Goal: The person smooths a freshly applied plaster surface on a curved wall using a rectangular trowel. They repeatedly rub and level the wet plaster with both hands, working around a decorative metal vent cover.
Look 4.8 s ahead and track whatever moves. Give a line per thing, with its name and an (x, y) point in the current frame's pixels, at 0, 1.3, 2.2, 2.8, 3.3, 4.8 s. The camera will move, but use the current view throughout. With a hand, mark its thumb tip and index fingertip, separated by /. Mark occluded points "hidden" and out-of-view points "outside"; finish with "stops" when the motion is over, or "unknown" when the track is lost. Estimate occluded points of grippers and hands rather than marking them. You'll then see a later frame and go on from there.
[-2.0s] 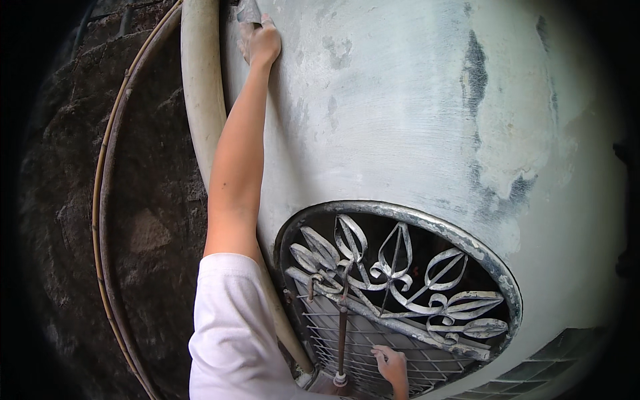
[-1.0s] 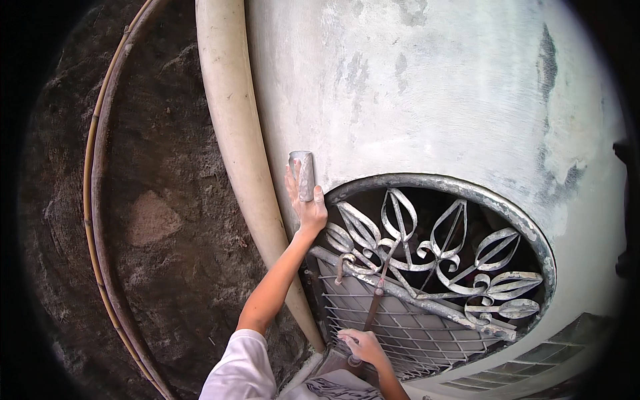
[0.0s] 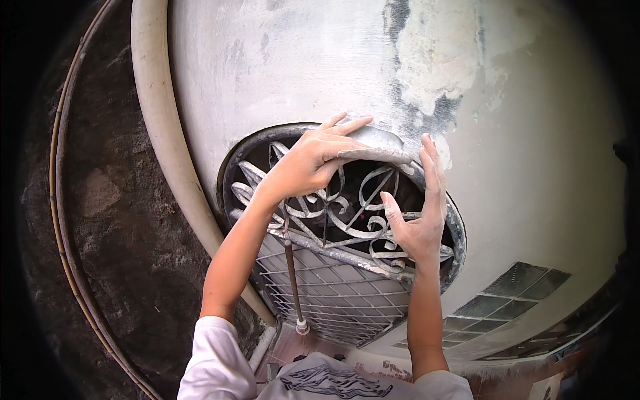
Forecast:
folded gray sandpaper sheet: (375, 146) (473, 53) (432, 73) (423, 57) outside (440, 107)
left hand: (339, 163)/(373, 153) (275, 113)/(287, 91) (270, 119)/(269, 92) (270, 133)/(261, 100) (264, 127)/(263, 102) (297, 117)/(299, 84)
right hand: (388, 193)/(424, 147) (442, 55)/(467, 27) (414, 96)/(423, 55) (406, 83)/(409, 42) unknown

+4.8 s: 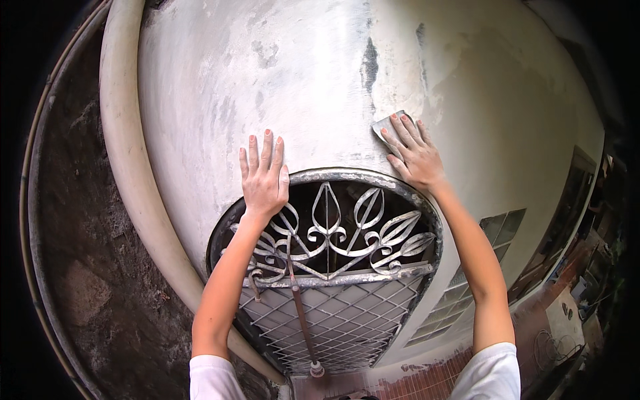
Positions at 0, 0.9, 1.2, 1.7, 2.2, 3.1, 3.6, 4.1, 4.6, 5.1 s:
folded gray sandpaper sheet: (395, 132) (402, 124) (401, 112) (405, 111) (400, 94) (403, 93) (413, 83) (422, 94) (410, 94) (382, 112)
left hand: (282, 168)/(280, 137) (377, 78)/(385, 52) (378, 49)/(372, 23) (377, 74)/(394, 59) (362, 73)/(374, 47) (229, 109)/(233, 81) (206, 136)/(206, 109) (203, 138)/(206, 112) (211, 153)/(198, 128) (285, 148)/(271, 119)
right hand: (390, 154)/(384, 126) (404, 148)/(393, 122) (401, 135)/(392, 107) (394, 135)/(393, 104) (387, 117)/(388, 84) (382, 110)/(392, 80) (394, 94)/(408, 68) (400, 105)/(415, 80) (393, 112)/(400, 84) (376, 129)/(373, 99)

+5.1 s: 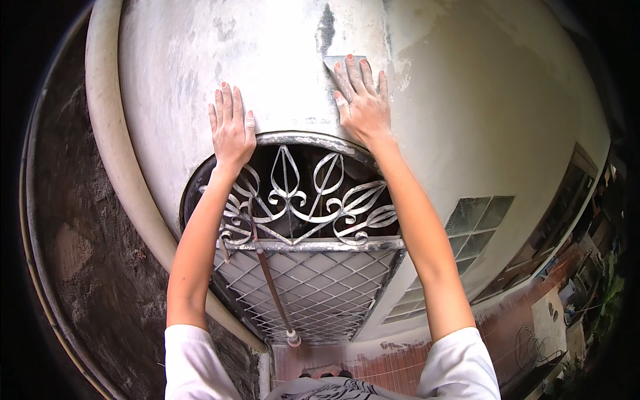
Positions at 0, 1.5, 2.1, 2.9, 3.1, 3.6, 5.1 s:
folded gray sandpaper sheet: (346, 77) (362, 81) (347, 89) (352, 65) (349, 96) (342, 84) (319, 309)
left hand: (247, 113)/(235, 87) (284, 105)/(267, 78) (283, 107)/(267, 80) (282, 113)/(269, 84) (284, 118)/(278, 87) (272, 122)/(281, 97) (243, 253)/(236, 241)
right hand: (339, 95)/(336, 64) (348, 102)/(357, 71) (319, 106)/(338, 75) (325, 91)/(340, 60) (333, 116)/(338, 84) (328, 101)/(327, 72) (318, 305)/(319, 305)

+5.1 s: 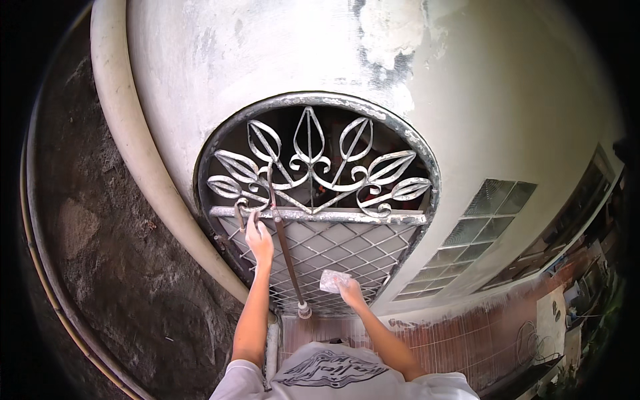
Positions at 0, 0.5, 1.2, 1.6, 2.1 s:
folded gray sandpaper sheet: (334, 282) (400, 307) (390, 298) (394, 293) (433, 220)
left hand: (259, 222)/(253, 208) (354, 166)/(337, 138) (442, 89)/(460, 78) (425, 3)/outside (424, 68)/(445, 51)
right hand: (333, 278)/(334, 278) (400, 304)/(401, 298) (391, 293)/(387, 291) (397, 286)/(393, 284) (436, 227)/(431, 222)

